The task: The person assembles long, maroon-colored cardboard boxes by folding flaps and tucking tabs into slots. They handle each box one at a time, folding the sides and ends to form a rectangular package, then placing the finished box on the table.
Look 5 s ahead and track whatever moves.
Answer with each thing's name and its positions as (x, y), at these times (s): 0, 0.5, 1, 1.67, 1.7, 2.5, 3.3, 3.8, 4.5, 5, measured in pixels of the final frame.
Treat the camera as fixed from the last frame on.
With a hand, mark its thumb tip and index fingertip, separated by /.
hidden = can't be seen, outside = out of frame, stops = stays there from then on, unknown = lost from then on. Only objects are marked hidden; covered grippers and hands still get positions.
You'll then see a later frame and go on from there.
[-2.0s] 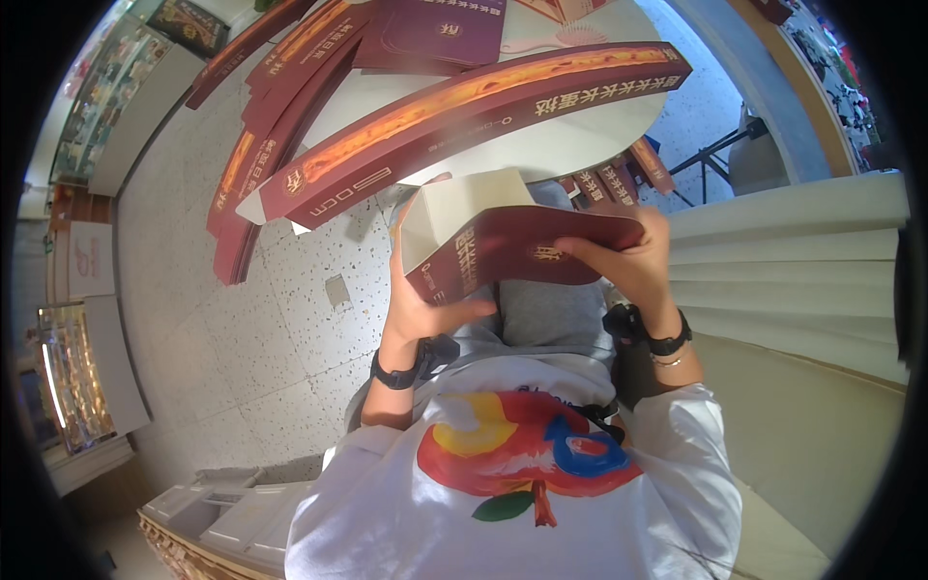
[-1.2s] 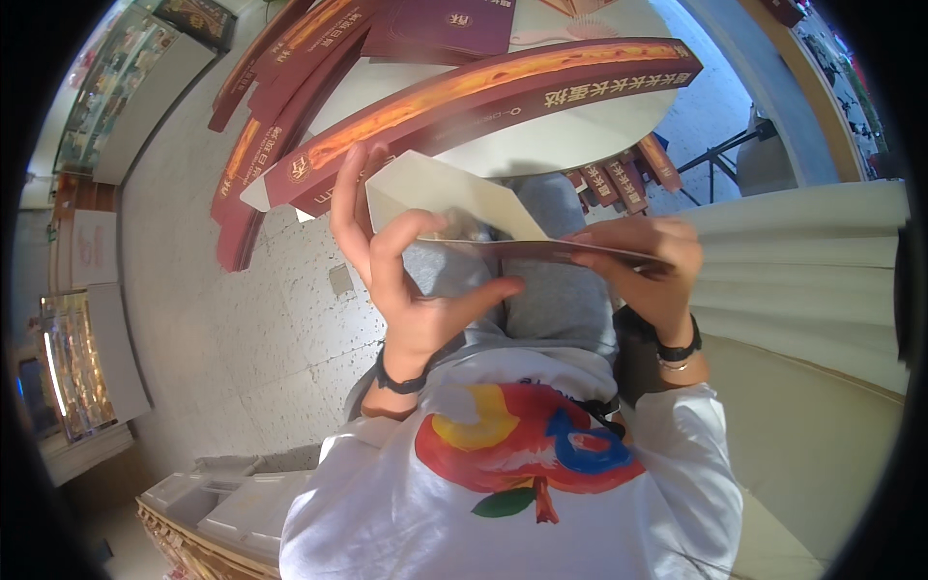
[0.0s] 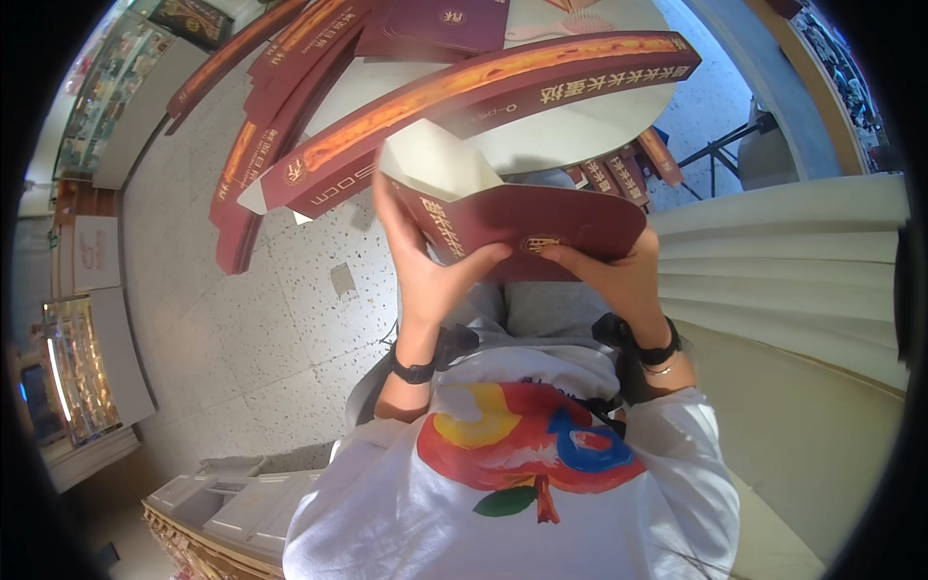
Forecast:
maroon cardboard sleeve with rounded flap: (500, 215) (496, 207) (491, 204) (533, 198) (534, 196) (716, 136) (737, 112) (696, 101) (690, 119) (684, 128)
long maroon egg tart box: (458, 104) (458, 104) (458, 104) (458, 104) (458, 104) (458, 104) (483, 88) (462, 71) (430, 87) (450, 68)
left hand: (510, 242)/(394, 157) (509, 235)/(428, 176) (513, 230)/(437, 185) (503, 223)/(453, 152) (502, 219)/(463, 155) (630, 181)/(611, 94) (374, 120)/(420, 70) (357, 65)/(389, 45) (613, 126)/(645, 86) (625, 123)/(648, 77)
right hand: (545, 252)/(550, 224) (536, 249)/(536, 229) (525, 242)/(525, 224) (579, 204)/(578, 182) (581, 202)/(580, 181) (740, 181)/(731, 146) (763, 135)/(762, 119) (724, 111)/(715, 95) (718, 132)/(715, 114) (708, 144)/(700, 125)

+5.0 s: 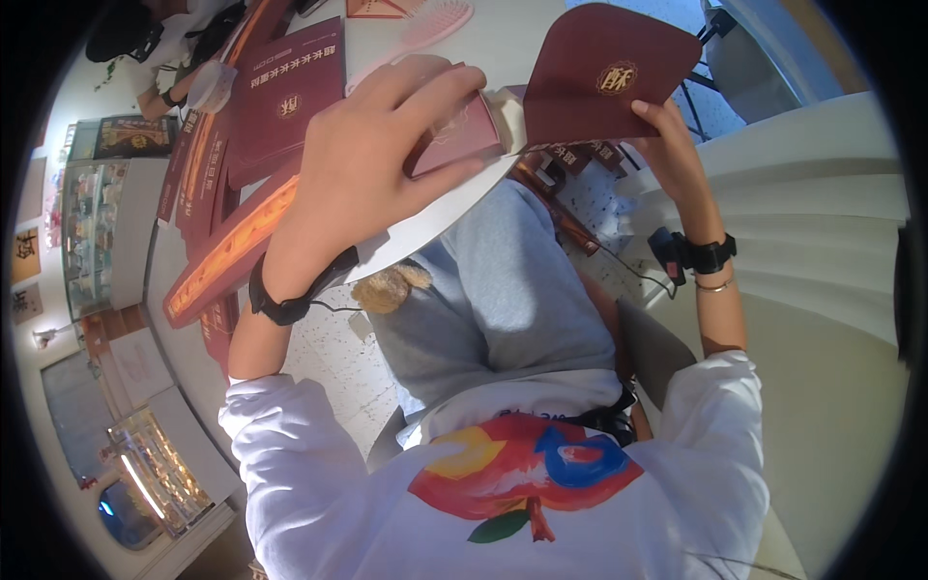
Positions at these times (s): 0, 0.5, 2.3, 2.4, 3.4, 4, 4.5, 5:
maroon cardboard sleeve with rounded flap: (597, 90) (599, 107) (536, 92) (534, 92) (550, 97) (560, 113) (559, 112) (568, 116)
long maroon egg tart box: (261, 232) (261, 237) (256, 243) (253, 247) (250, 252) (256, 253) (275, 242) (281, 239)
left hand: (473, 166)/(476, 85) (463, 181)/(469, 103) (450, 163)/(459, 106) (449, 164)/(456, 107) (438, 184)/(447, 120) (453, 186)/(463, 123) (473, 180)/(474, 101) (482, 186)/(474, 97)
right hand: (634, 101)/(620, 75) (632, 118)/(615, 90) (597, 87)/(584, 84) (595, 90)/(585, 80) (607, 111)/(583, 84) (611, 112)/(580, 93) (619, 108)/(586, 95) (631, 110)/(598, 93)

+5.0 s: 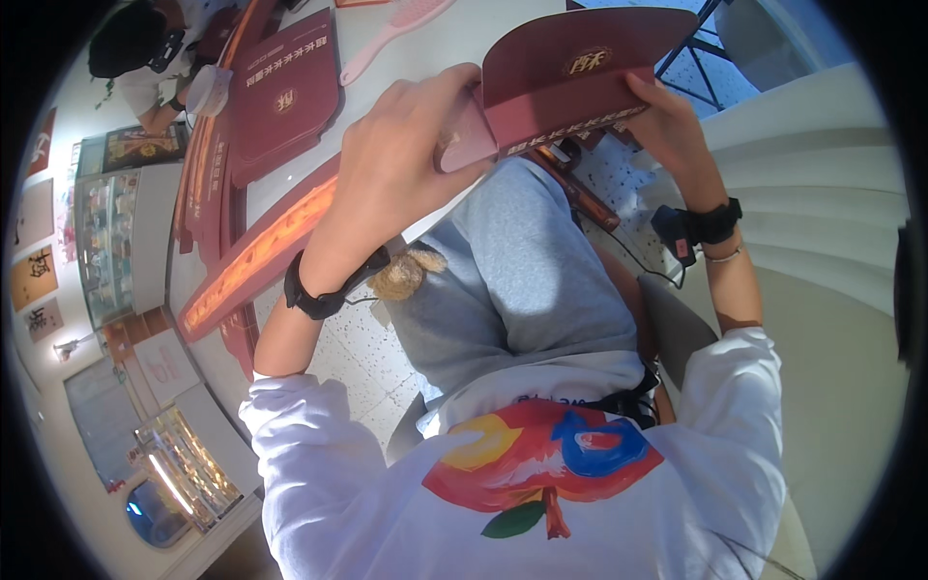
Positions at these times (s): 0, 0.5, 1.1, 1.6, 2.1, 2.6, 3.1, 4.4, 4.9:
maroon cardboard sleeve with rounded flap: (571, 87) (570, 89) (596, 95) (598, 86) (599, 88) (597, 89) (583, 85) (508, 79) (531, 56)
long maroon egg tart box: (283, 232) (287, 229) (292, 238) (291, 234) (287, 234) (288, 233) (285, 226) (367, 181) (374, 140)
left hand: (483, 163)/(465, 73) (493, 161)/(469, 80) (508, 168)/(469, 94) (501, 157)/(462, 92) (495, 161)/(460, 96) (507, 181)/(472, 77) (500, 174)/(469, 93) (457, 106)/(443, 60) (426, 67)/(409, 58)
right hand: (636, 76)/(600, 62) (638, 73)/(599, 61) (650, 78)/(616, 63) (648, 69)/(618, 52) (644, 79)/(613, 65) (641, 70)/(609, 55) (642, 74)/(606, 62) (597, 74)/(596, 36) (575, 79)/(554, 47)

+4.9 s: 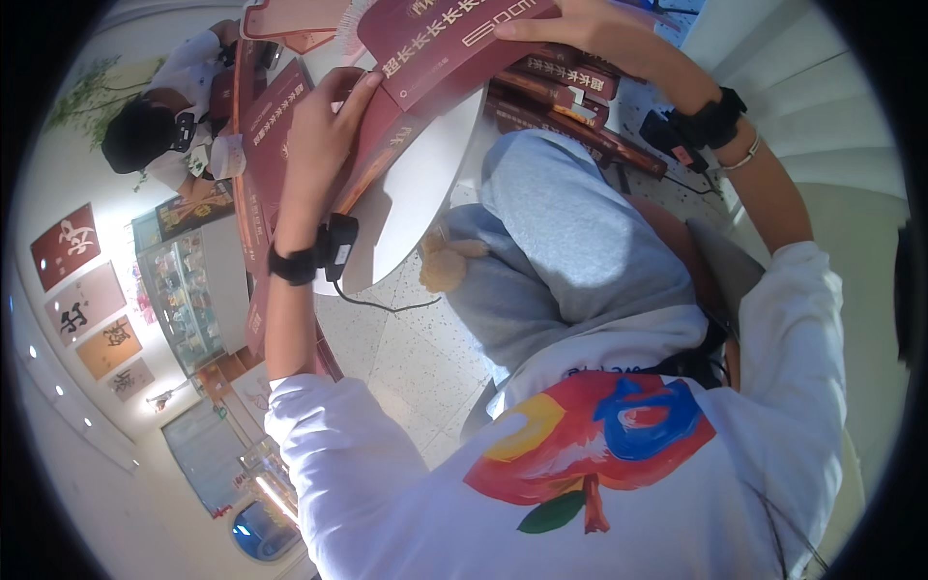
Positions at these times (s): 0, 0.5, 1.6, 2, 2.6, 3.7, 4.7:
maroon cardboard sleeve with rounded flap: (452, 36) (459, 33) (461, 24) (439, 14) (448, 47) (472, 21) outside
long maroon egg tart box: (362, 159) (285, 247) (275, 263) (323, 210) (328, 209) (305, 273) (315, 265)
left hand: (377, 84)/(369, 79) (410, 139)/(366, 89) (406, 148)/(362, 78) (344, 132)/(342, 79) (343, 138)/(359, 91) (440, 175)/(367, 146) (413, 112)/(358, 84)
right hand: (498, 38)/(476, 17) (513, 32)/outside (535, 55)/(519, 22) (485, 12)/outside (472, 56)/(461, 24) (550, 82)/(524, 52) outside

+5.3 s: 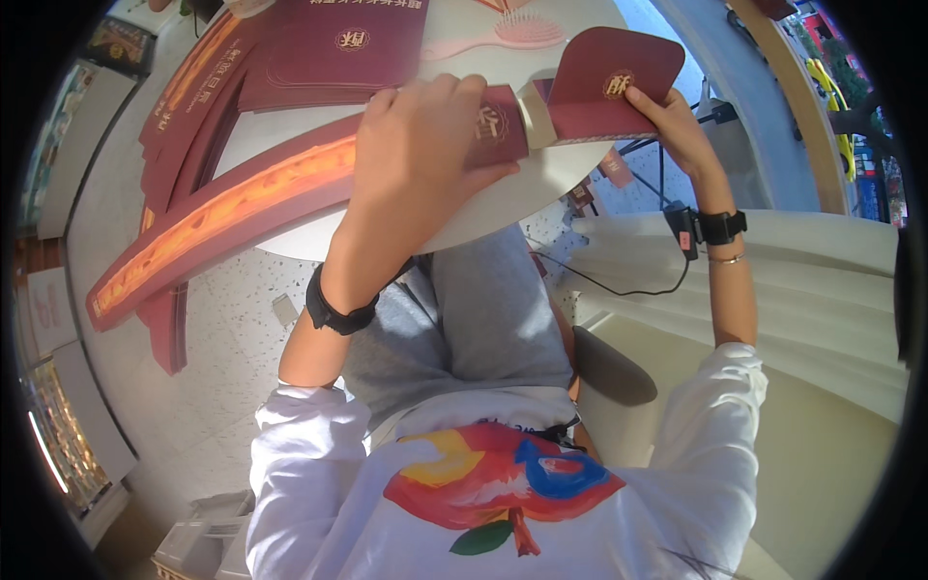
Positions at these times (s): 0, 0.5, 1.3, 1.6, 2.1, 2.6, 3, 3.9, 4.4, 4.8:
maroon cardboard sleeve with rounded flap: (606, 91) (579, 108) (562, 107) (563, 102) (566, 97) (564, 95) (561, 103) (603, 124) (627, 120) (697, 246)
long maroon egg tart box: (276, 191) (271, 175) (275, 198) (288, 195) (274, 192) (277, 179) (284, 176) (271, 204) (246, 261) (246, 261)
left hand: (501, 166)/(481, 89) (489, 138)/(475, 53) (495, 179)/(488, 105) (502, 177)/(502, 97) (507, 163)/(507, 89) (502, 153)/(489, 83) (497, 154)/(491, 71) (494, 171)/(519, 102) (616, 191)/(594, 72) (626, 309)/(676, 164)
right hand: (625, 90)/(616, 85) (611, 100)/(591, 90) (619, 91)/(590, 74) (609, 91)/(583, 72) (602, 95)/(589, 89) (613, 103)/(599, 99) (600, 118)/(584, 108) (643, 129)/(628, 112) (663, 136)/(671, 113) (674, 260)/(676, 211)

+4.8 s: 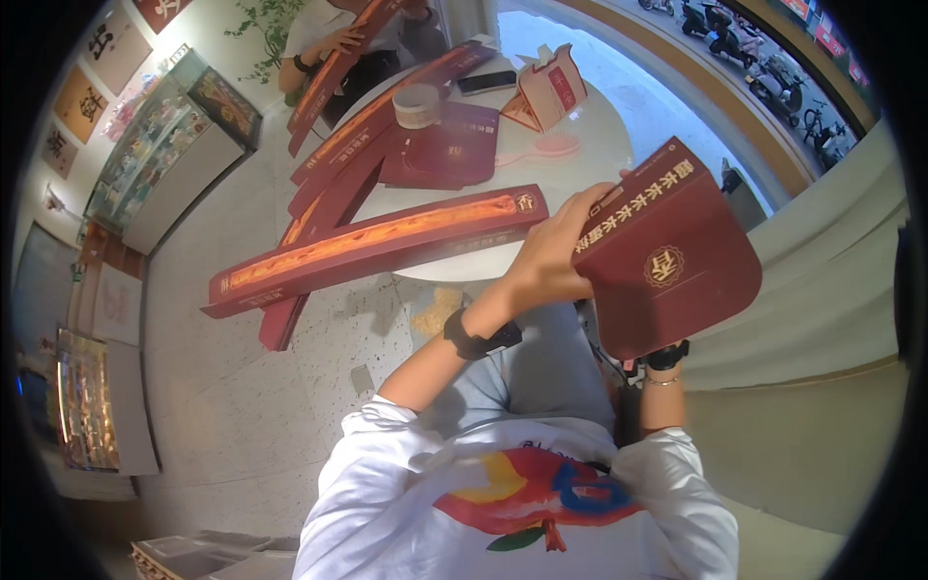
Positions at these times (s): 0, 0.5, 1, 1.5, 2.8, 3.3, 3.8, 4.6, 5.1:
maroon cardboard sleeve with rounded flap: (664, 246) (617, 299) (591, 383) (659, 332) (630, 300) (661, 312) (648, 326) (571, 341) (166, 158)
long maroon egg tart box: (380, 242) (380, 242) (380, 242) (365, 257) (437, 348) (415, 341) (420, 336) (420, 318) (342, 288)
left hand: (611, 280)/(609, 183) (576, 345)/(591, 223) (563, 383)/(596, 321) (523, 249)/(525, 188) (536, 355)/(492, 280) (527, 369)/(493, 269) (520, 354)/(507, 275) (501, 346)/(506, 262) (252, 237)/(256, 185)
right hand: (663, 272)/(663, 244) (607, 322)/(638, 258) (580, 386)/(604, 327) (625, 350)/(655, 313) (581, 315)/(617, 273) (578, 312)/(618, 268) (577, 313)/(622, 265) (554, 327)/(614, 248) (340, 317)/(348, 219)

